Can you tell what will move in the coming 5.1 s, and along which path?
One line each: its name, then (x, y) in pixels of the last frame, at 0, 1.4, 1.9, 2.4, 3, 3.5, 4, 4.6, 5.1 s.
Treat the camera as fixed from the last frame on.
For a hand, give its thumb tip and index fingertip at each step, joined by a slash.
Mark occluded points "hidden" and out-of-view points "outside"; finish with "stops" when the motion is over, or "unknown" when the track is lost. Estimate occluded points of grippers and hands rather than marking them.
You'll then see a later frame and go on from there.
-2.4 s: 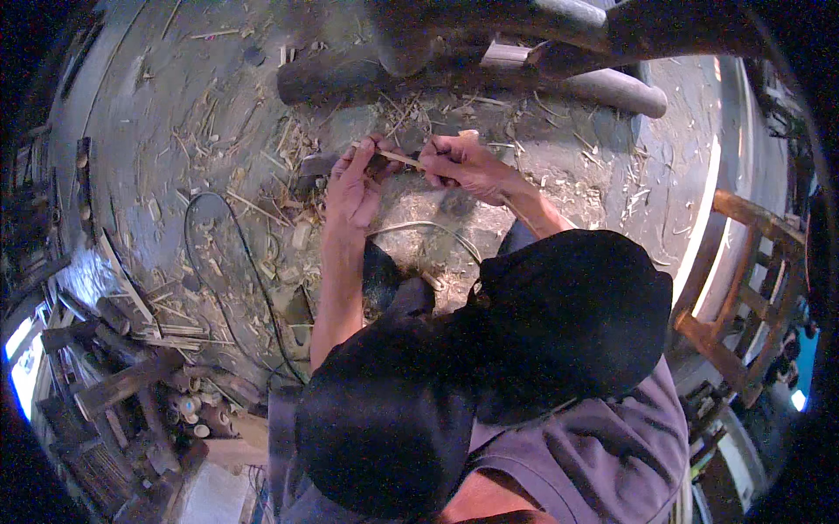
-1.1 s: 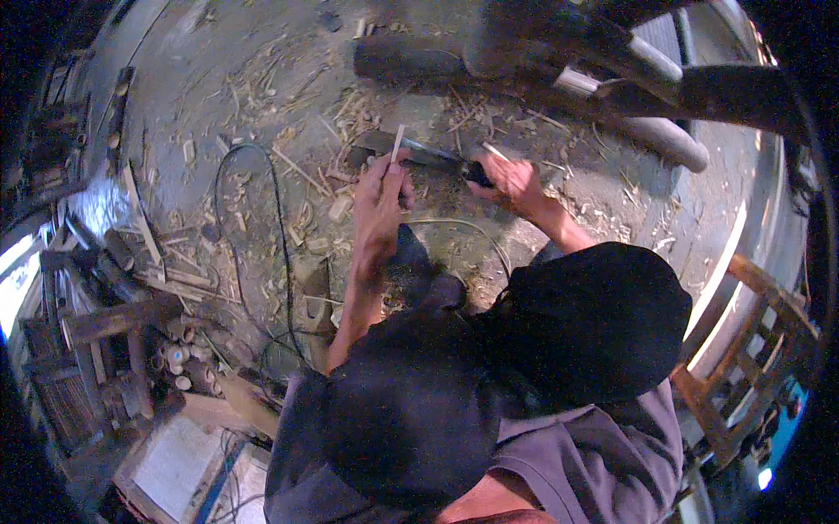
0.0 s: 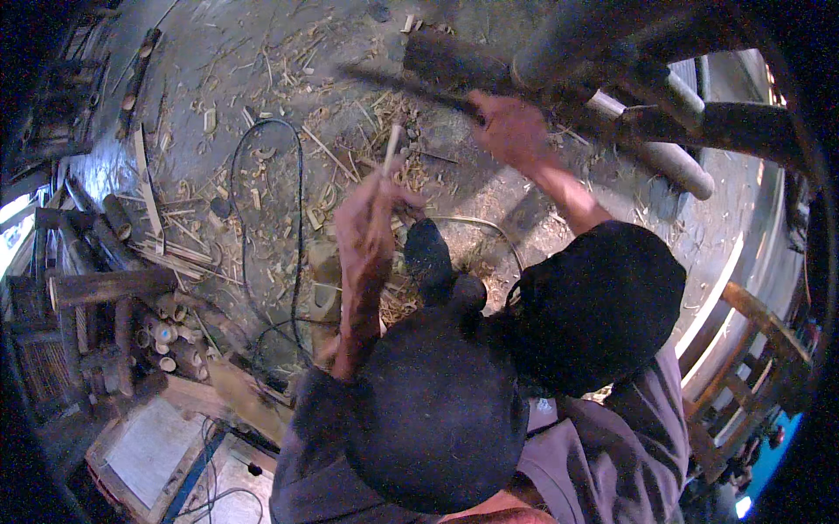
thin bamboo peg: (391, 152) (415, 149) (393, 152) (403, 141) (406, 139) (425, 156) (447, 160) (424, 149) (422, 154)
machete with dark handle: (426, 92) (442, 95) (425, 128) (409, 158) (414, 151) (427, 80) (444, 68) (494, 106) (439, 134)
left hand: (385, 178)/(395, 163) (418, 163)/(431, 163) (400, 170)/(412, 175) (405, 172)/(415, 184) (406, 171)/(419, 179) (419, 193)/(428, 185) (447, 173)/(452, 176) (421, 169)/(427, 179) (421, 168)/(425, 176)
right hand: (467, 125)/(465, 104) (457, 131)/(470, 116) (468, 139)/(472, 120) (462, 169)/(463, 153) (463, 169)/(469, 156) (457, 142)/(449, 130) (458, 142)/(463, 133) (496, 130)/(508, 117) (489, 152)/(494, 138)

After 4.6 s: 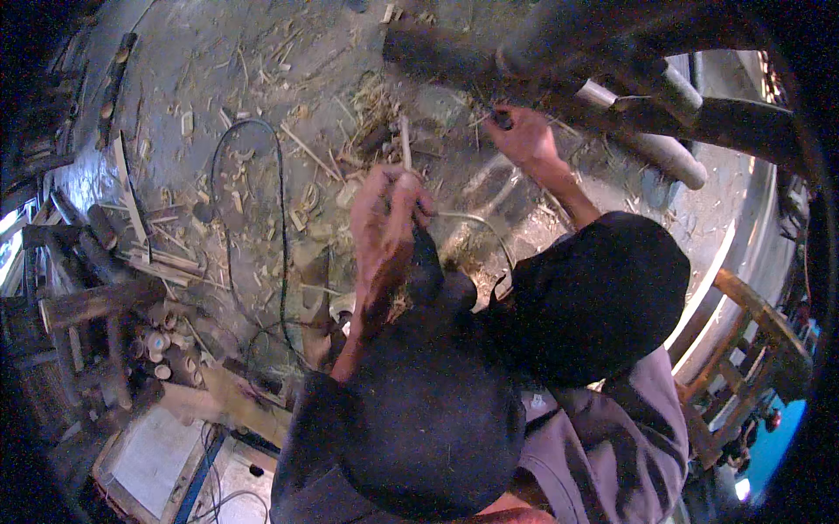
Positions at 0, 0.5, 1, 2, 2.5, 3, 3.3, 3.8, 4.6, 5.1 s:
thin bamboo peg: (406, 148) (405, 153) (427, 148) (397, 158) (383, 163) (386, 164) (394, 161) (425, 172) (405, 162) (410, 169)
machete with dark handle: (480, 101) (420, 134) (460, 68) (412, 146) (406, 149) (410, 144) (488, 105) (444, 75) (416, 143) (489, 112)
left hand: (404, 169)/(411, 179) (404, 167)/(408, 176) (423, 178)/(419, 171) (400, 161)/(403, 167) (392, 161)/(394, 163) (389, 172)/(392, 168) (377, 189)/(384, 185) (409, 177)/(422, 177) (423, 153)/(431, 153) (406, 178)/(411, 168)
right hand: (481, 122)/(494, 108) (474, 145)/(479, 130) (463, 132)/(471, 133) (472, 174)/(472, 150) (460, 175)/(460, 155) (463, 174)/(467, 151) (487, 132)/(494, 117) (445, 137)/(442, 129) (474, 165)/(471, 144) (490, 137)/(500, 123)

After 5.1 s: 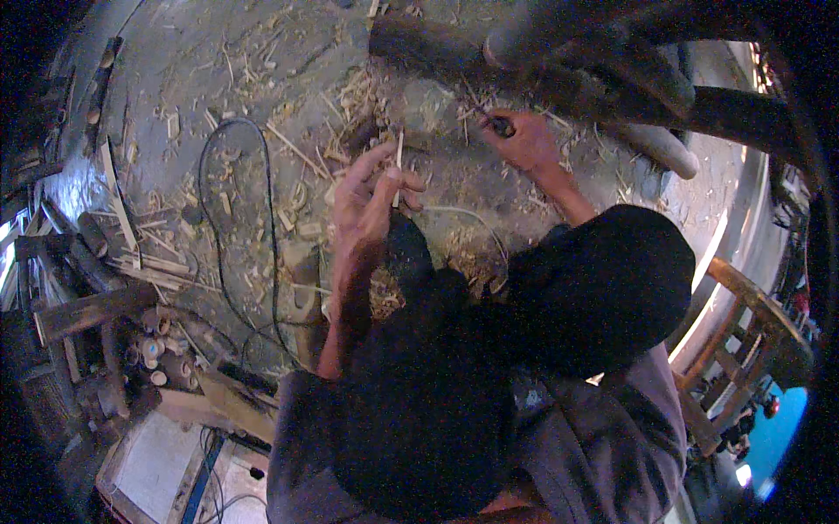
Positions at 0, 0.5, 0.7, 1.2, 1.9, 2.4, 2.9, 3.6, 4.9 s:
thin bamboo peg: (399, 164) (403, 177) (411, 177) (410, 181) (416, 181) (407, 177) (417, 146) (435, 177) (427, 182)
machete with dark handle: (477, 105) (404, 148) (403, 153) (404, 156) (410, 156) (450, 115) (429, 90) (453, 144) (429, 159)
left hand: (394, 173)/(399, 163) (397, 154)/(397, 143) (399, 151)/(404, 146) (405, 158)/(407, 162) (403, 157)/(414, 158) (393, 150)/(403, 155) (384, 133)/(395, 133) (427, 174)/(435, 183) (430, 166)/(430, 168)
right hand: (479, 130)/(489, 115) (464, 163)/(460, 140) (463, 165)/(456, 142) (465, 166)/(457, 147) (466, 170)/(459, 149) (478, 153)/(479, 140) (440, 158)/(439, 150) (449, 177)/(448, 162) (470, 170)/(468, 154)

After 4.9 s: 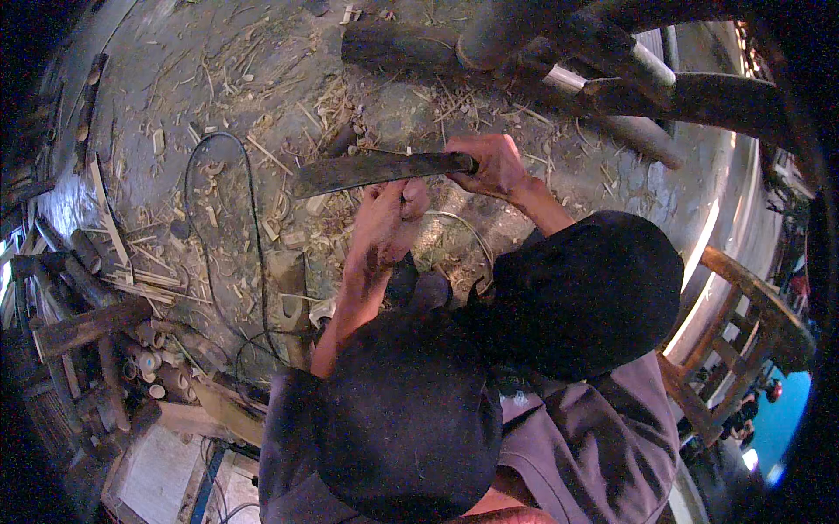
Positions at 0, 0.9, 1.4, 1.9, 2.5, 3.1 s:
thin bamboo peg: (404, 187) (411, 156) hidden hidden hidden (558, 68)
machete with dark handle: (397, 166) (466, 140) (541, 153) stops
left hand: (406, 171)/(406, 173) (412, 162)/(404, 133) (446, 173)/(454, 111) (500, 126)/(503, 92) (512, 100)/(525, 75) (516, 105)/(549, 75)
right hand: (449, 173)/(447, 156) (481, 167)/(487, 141) (477, 179)/(466, 160) (605, 81)/(594, 74) (559, 76)/(562, 84) (560, 78)/(566, 80)

